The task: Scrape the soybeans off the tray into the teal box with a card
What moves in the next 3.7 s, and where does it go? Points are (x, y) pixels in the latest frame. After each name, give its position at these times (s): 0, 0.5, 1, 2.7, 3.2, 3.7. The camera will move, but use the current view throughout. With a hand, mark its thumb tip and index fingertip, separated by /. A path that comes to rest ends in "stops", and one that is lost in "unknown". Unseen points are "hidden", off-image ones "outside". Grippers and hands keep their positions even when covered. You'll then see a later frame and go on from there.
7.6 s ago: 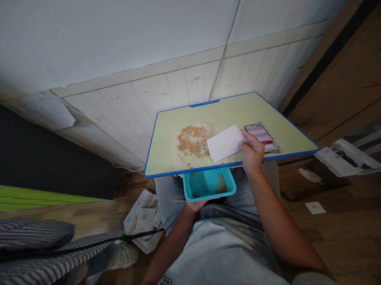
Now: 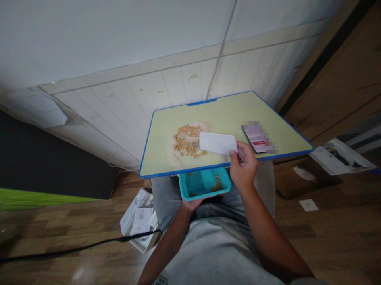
white card: (218, 143) (218, 146) (219, 147) (217, 153) (219, 153) (225, 148)
right hand: (229, 148)/(231, 146) (229, 150)/(230, 147) (230, 150)/(231, 147) (228, 154)/(231, 152) (229, 154)/(233, 151) (236, 152)/(240, 148)

